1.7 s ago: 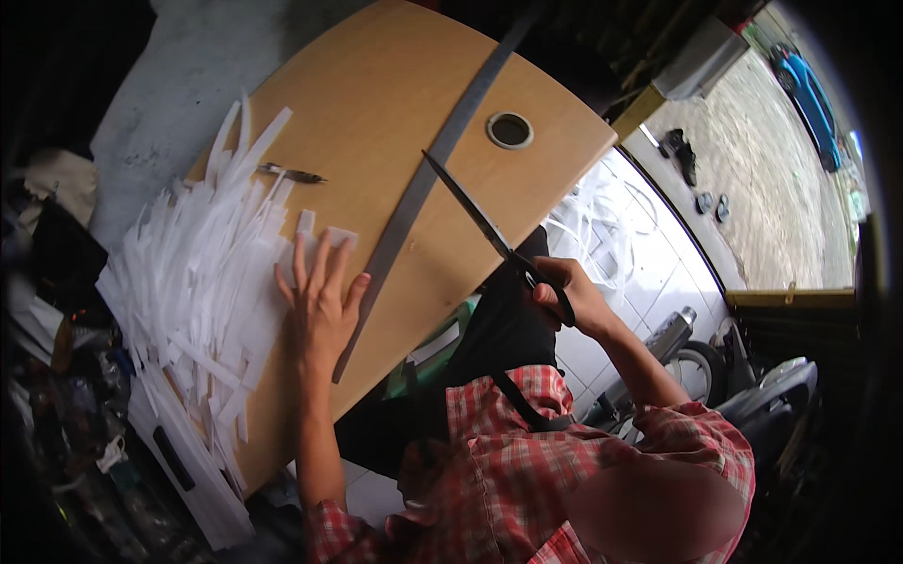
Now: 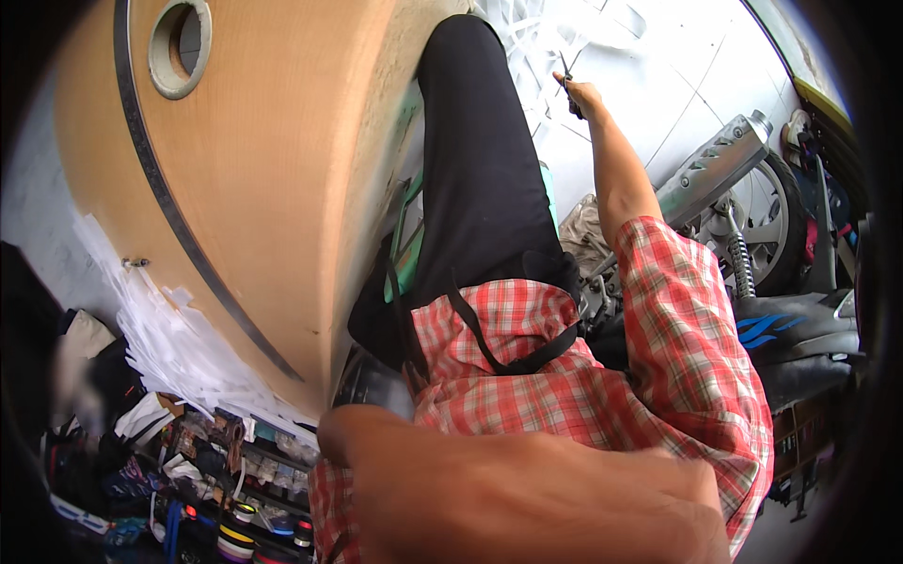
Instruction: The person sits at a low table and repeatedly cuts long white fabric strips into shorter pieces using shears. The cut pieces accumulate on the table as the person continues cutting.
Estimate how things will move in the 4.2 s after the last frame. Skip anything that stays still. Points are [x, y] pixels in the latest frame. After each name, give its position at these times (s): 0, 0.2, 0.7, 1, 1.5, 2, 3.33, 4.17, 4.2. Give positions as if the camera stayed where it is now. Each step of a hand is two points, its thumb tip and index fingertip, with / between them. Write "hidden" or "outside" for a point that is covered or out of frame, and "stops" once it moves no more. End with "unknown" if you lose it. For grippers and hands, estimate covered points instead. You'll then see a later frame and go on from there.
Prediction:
black shears: [570, 87] [577, 82] [645, 66] hidden outside [273, 344] hidden hidden hidden
right hand: [548, 70]/[566, 94] [561, 72]/[574, 97] [658, 70]/[645, 92] unknown

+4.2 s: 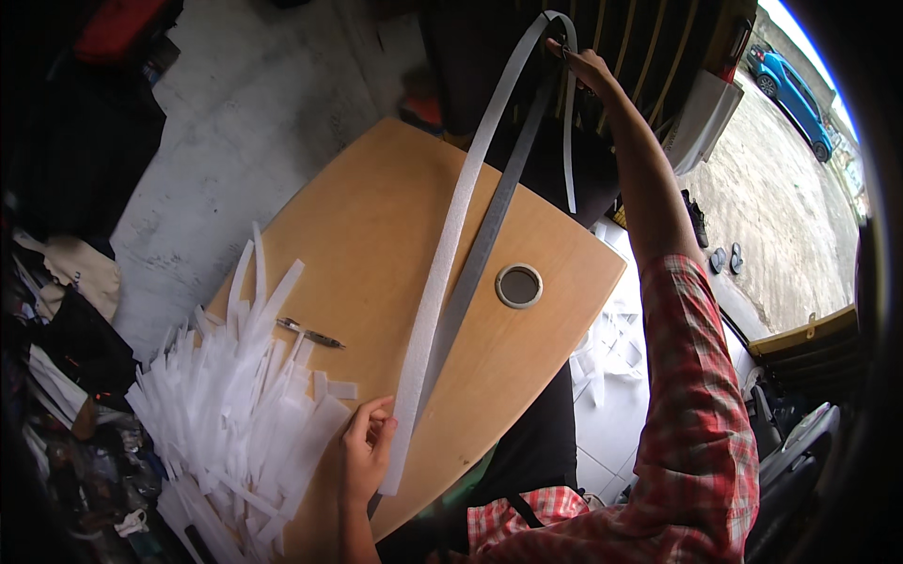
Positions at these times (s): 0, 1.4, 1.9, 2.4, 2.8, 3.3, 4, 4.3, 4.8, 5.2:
black shears: [564, 48] [506, 381] [466, 428] [515, 423] [500, 395] [482, 421] [485, 441] [515, 423] [516, 431] [510, 431]
long white fabric strip: [471, 164] [378, 379] [380, 381] [371, 394] [390, 355] [399, 342] [409, 316] [409, 300] [363, 395] [367, 371]
left hand: [388, 422]/[384, 405] [361, 468]/[356, 455] [359, 479]/[369, 466] [356, 491]/[359, 483] [376, 467]/[368, 453] [379, 466]/[379, 435] [324, 473]/[319, 452] [389, 397]/[394, 372] [363, 463]/[358, 451] [370, 443]/[357, 425]
right hand: [535, 48]/[567, 79] [566, 386]/[542, 400] [510, 452]/[500, 433] [547, 440]/[551, 425] [526, 398]/[542, 403] [497, 434]/[528, 432] [527, 467]/[532, 450] [556, 448]/[554, 439] [552, 453]/[557, 442] [545, 455]/[557, 442]

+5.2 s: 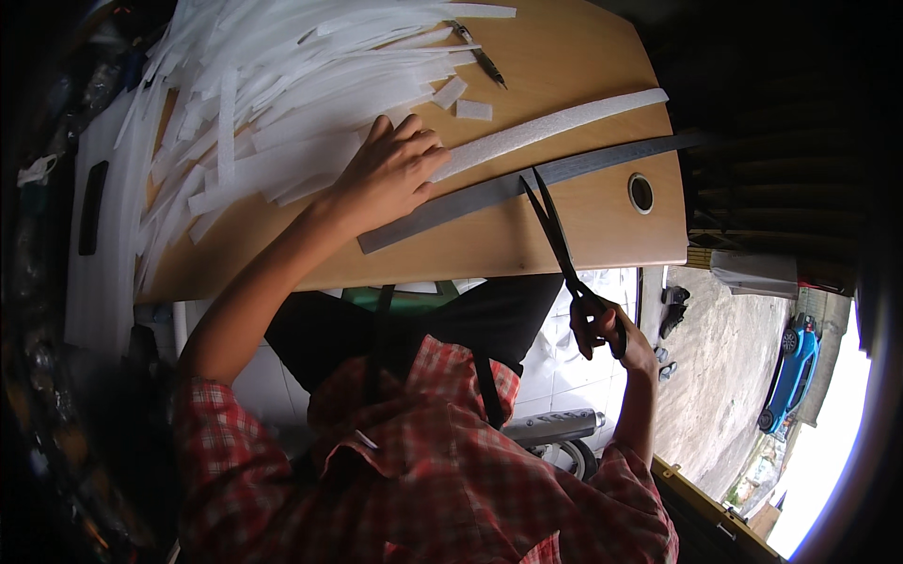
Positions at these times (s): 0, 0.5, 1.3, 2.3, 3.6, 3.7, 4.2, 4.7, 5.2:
black shears: [573, 282] [571, 281] [552, 254] [557, 262] [550, 274] [551, 271] [555, 269] stops
long white fabric strip: [550, 124] [558, 129] [542, 146] [537, 153] [549, 140] [543, 138] [544, 127] [528, 130] [531, 143]
left hand: [427, 187]/[440, 159] [430, 184]/[439, 160] [402, 202]/[414, 184] [396, 217]/[404, 197] [412, 167]/[406, 164] [397, 174]/[392, 171] [385, 166]/[383, 168] [369, 181]/[365, 181] [371, 177]/[368, 181]
right hand: [614, 318]/[578, 327] [615, 316]/[578, 325] [577, 277]/[564, 291] [562, 287]/[564, 301] [584, 316]/[549, 316] [584, 309]/[549, 309] [589, 304]/[551, 300] [585, 307]/[544, 288] [582, 298]/[544, 278]

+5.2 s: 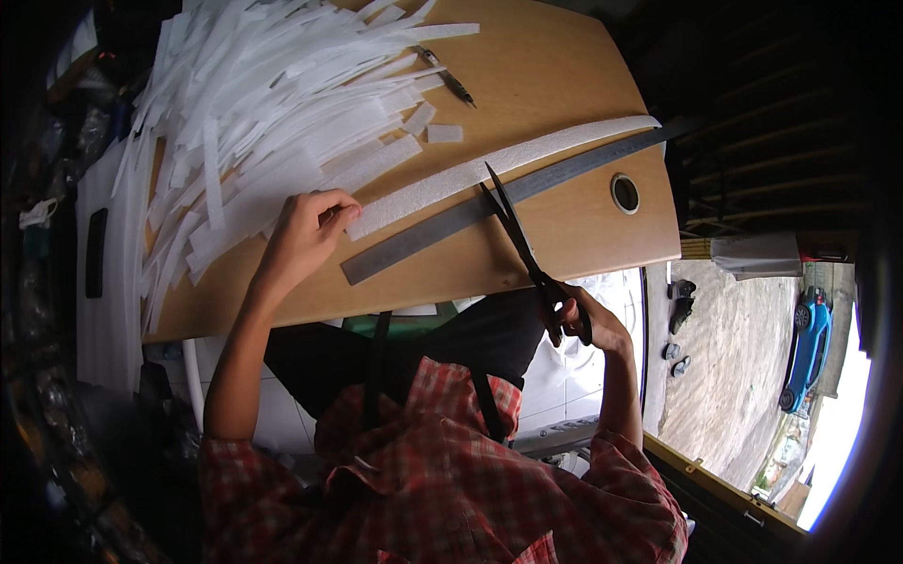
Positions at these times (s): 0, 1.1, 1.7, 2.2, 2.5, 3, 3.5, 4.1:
black shears: [538, 275] [535, 268] [539, 291] [548, 306] [548, 310] [537, 294] [534, 280] [534, 277]
long white fabric strip: [505, 158] [497, 172] [571, 143] [571, 143] [571, 141] [534, 149] [506, 165] [473, 181]
left hand: [351, 211]/[350, 214] [346, 241]/[340, 241] [386, 152]/[381, 131] [485, 171]/[470, 160] [496, 177]/[484, 162] [424, 189]/[414, 182] [362, 227]/[357, 222] [339, 243]/[338, 239]
right hand: [568, 308]/[533, 290] [542, 301]/[555, 309] [578, 334]/[546, 338] [579, 347]/[550, 341] [578, 346]/[550, 344] [567, 335]/[545, 332] [562, 312]/[533, 306] [562, 304]/[541, 312]

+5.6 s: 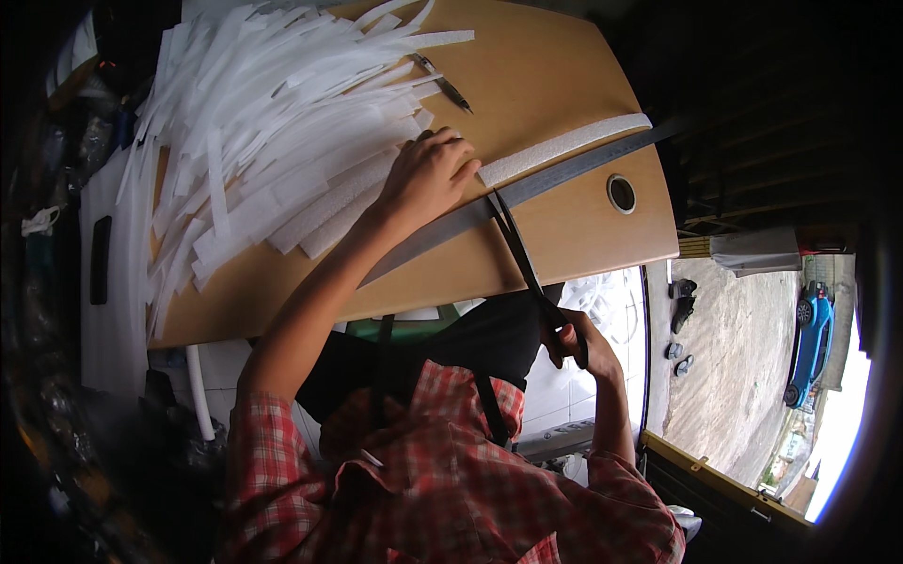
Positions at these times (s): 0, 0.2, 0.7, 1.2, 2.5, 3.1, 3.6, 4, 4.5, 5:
black shears: [540, 298] [544, 306] [545, 308] [534, 289] [538, 275] [538, 285] [540, 305] [531, 286] [532, 274] [533, 272]
long white fabric strip: [564, 144] [568, 140] [569, 145] [515, 162] [495, 178] [584, 161] [563, 149] [523, 163] [500, 176] [490, 182]
left hand: [468, 164]/[461, 155] [502, 168]/[489, 159] [508, 170]/[497, 160] [395, 204]/[392, 199] [351, 250]/[355, 232] [328, 168]/[323, 144] [485, 163]/[480, 160] [411, 203]/[412, 197] [369, 224]/[372, 217] [362, 238]/[365, 232]
right hand: [569, 331]/[550, 343] [568, 338]/[552, 346] [569, 339]/[551, 348] [561, 324]/[541, 326] [545, 301]/[536, 291] [563, 318]/[542, 324] [559, 334]/[538, 341] [560, 316]/[546, 333] [554, 298]/[540, 306] [548, 295]/[529, 280]

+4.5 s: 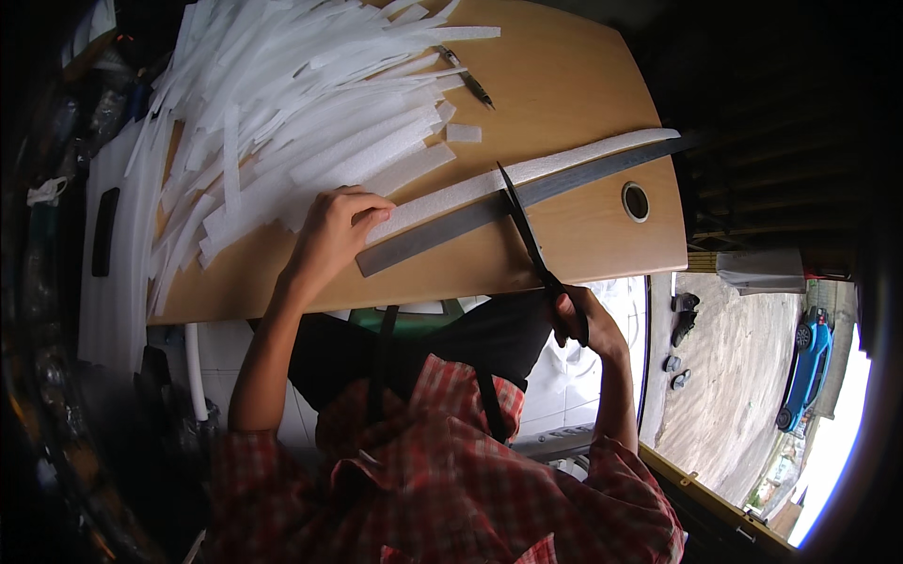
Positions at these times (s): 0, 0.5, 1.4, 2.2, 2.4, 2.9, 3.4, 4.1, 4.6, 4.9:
black shears: [545, 274] [546, 273] [550, 297] [546, 285] [545, 277] [548, 276] [546, 274] [544, 294] [583, 331] [619, 337]
long white fabric strip: [521, 172] [510, 177] [589, 152] [543, 166] [530, 166] [492, 183] [494, 184] [570, 149] stops
short white fabric piece: hidden hidden hidden hidden hidden hidden hidden [389, 181] [498, 156] hidden
left hand: [384, 211]/[388, 204] [375, 224]/[379, 218] [489, 165]/[489, 149] [437, 195]/[437, 191] [419, 203]/[421, 198] [363, 223]/[369, 216] [358, 231]/[365, 224] [375, 206]/[365, 176] [536, 223]/[543, 236] [749, 457]/[720, 517]
right hand: [566, 300]/[549, 307] [560, 296]/[540, 280] [575, 332]/[562, 349] [565, 313]/[548, 319] [567, 305]/[554, 321] [564, 300]/[544, 291] [555, 302]/[541, 283] [577, 340]/[553, 344] [632, 378]/[572, 385] [644, 384]/[587, 379]

